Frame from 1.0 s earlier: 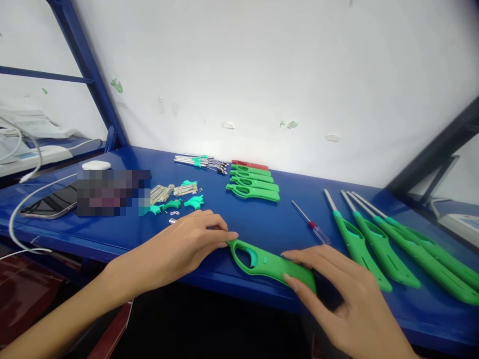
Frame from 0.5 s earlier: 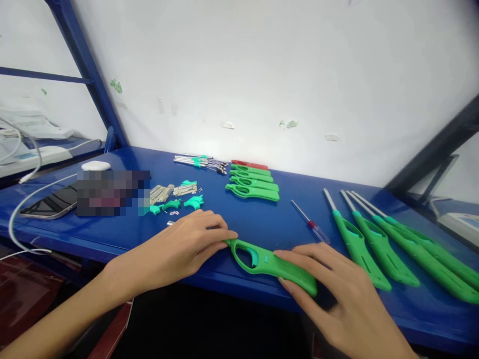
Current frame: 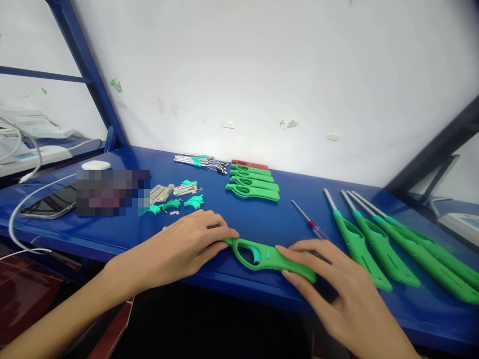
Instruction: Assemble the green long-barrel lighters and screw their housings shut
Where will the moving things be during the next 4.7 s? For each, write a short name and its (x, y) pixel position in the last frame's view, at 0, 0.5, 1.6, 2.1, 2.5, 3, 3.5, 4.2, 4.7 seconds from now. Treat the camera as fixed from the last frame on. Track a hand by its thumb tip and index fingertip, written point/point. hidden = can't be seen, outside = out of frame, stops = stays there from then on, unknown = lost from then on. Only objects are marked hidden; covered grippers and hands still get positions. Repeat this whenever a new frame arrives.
left hand: (226, 244)/(239, 240) (228, 244)/(239, 246) (223, 238)/(242, 227) (224, 238)/(226, 241) (226, 239)/(225, 245) (224, 240)/(230, 250) (225, 243)/(229, 253) (227, 244)/(241, 242) (239, 253)/(244, 248)

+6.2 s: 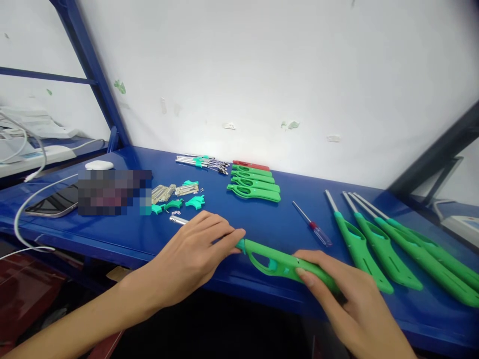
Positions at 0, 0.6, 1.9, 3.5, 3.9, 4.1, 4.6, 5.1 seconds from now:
green long-barrel lighter: (268, 260) (279, 275) (280, 249) stops
screwdriver with red and clear handle: (312, 225) (312, 225) (312, 225) hidden hidden (386, 244) (396, 245) (398, 247)
left hand: (235, 244)/(248, 236) (244, 260)/(257, 248) (199, 212)/(207, 213) (266, 227)/(270, 233) (293, 241)/(300, 245) (296, 246)/(305, 250) (299, 247)/(308, 249) (300, 248)/(307, 249)
right hand: (301, 273)/(291, 262) (316, 273)/(304, 262) (322, 250)/(311, 233) unknown

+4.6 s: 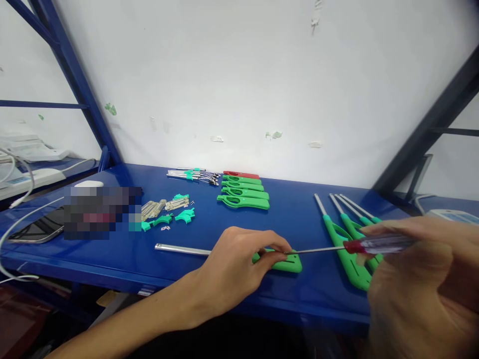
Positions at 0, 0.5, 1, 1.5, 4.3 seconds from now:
screwdriver with red and clear handle: (350, 246) (352, 248) (347, 252) (326, 236) (315, 231)
left hand: (283, 254)/(291, 256) (284, 255)/(291, 255) (288, 262)/(299, 262) (298, 251)/(313, 246) (270, 271)/(266, 308)
right hand: (418, 234)/(386, 220) (425, 241)/(390, 218) (382, 239)/(390, 227) (328, 236)/(360, 208) (315, 229)/(311, 204)

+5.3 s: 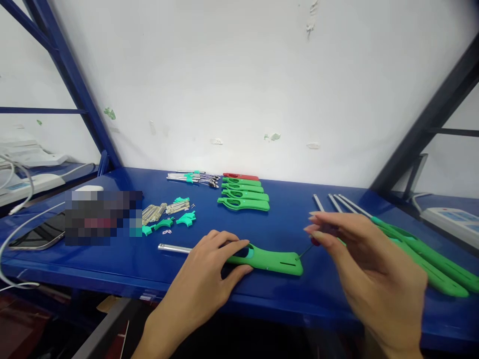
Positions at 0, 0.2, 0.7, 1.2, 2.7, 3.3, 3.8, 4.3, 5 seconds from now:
green long-barrel lighter: (251, 257) (251, 257) (251, 257) (251, 257) (314, 257) (328, 249) (327, 234) stops
screwdriver with red and clear handle: (315, 240) (315, 239) (314, 241) (312, 244) hidden hidden (322, 240) (296, 226) (296, 225)
green lower housing half: (243, 206) (243, 206) (243, 206) (243, 206) (243, 206) (243, 206) (243, 206) (247, 206) (260, 257)
green upper housing half: (244, 203) (244, 203) (244, 203) (244, 203) (244, 203) (244, 203) (244, 203) (248, 203) (261, 252)
left hand: (247, 263)/(254, 243) (247, 264)/(253, 244) (247, 264)/(253, 245) (246, 262)/(252, 243) (275, 261)/(315, 235) (322, 242)/(326, 234) (240, 190)/(234, 195) (231, 211)/(232, 205) (217, 262)/(234, 247)

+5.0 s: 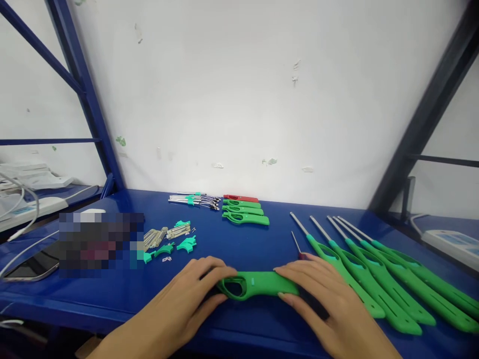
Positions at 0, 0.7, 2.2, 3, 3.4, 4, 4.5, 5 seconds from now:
green lower housing half: (263, 287) (256, 285) (255, 280) (254, 297) stops
green upper housing half: (264, 281) (278, 252) stops
right hand: (285, 293)/(275, 274) (279, 309)/(267, 280) (279, 303)/(274, 289) (284, 315)/(275, 302) (286, 314)/(275, 299) (287, 312)/(274, 297) (288, 312)/(277, 302) (290, 313)/(279, 303)

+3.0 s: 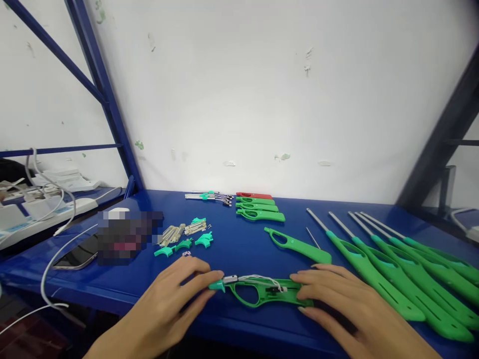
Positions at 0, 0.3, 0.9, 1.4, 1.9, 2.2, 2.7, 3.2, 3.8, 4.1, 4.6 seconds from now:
left hand: (205, 289)/(225, 277) (210, 286)/(224, 281) (205, 286)/(221, 284) (203, 285)/(218, 291) (206, 289)/(220, 294) (209, 288)/(223, 291) (207, 288)/(221, 295) (208, 289)/(220, 293) (211, 288)/(216, 294) (210, 289)/(217, 293) (214, 298)/(234, 276)
right hand: (306, 311)/(295, 298) (308, 310)/(294, 296) (308, 309)/(294, 293) (310, 308)/(297, 298) (312, 310)/(299, 299) (310, 307)/(296, 299) (310, 308)/(297, 297) (309, 308)/(297, 298) (286, 301)/(278, 282) (282, 292)/(276, 294) (282, 297)/(276, 297)

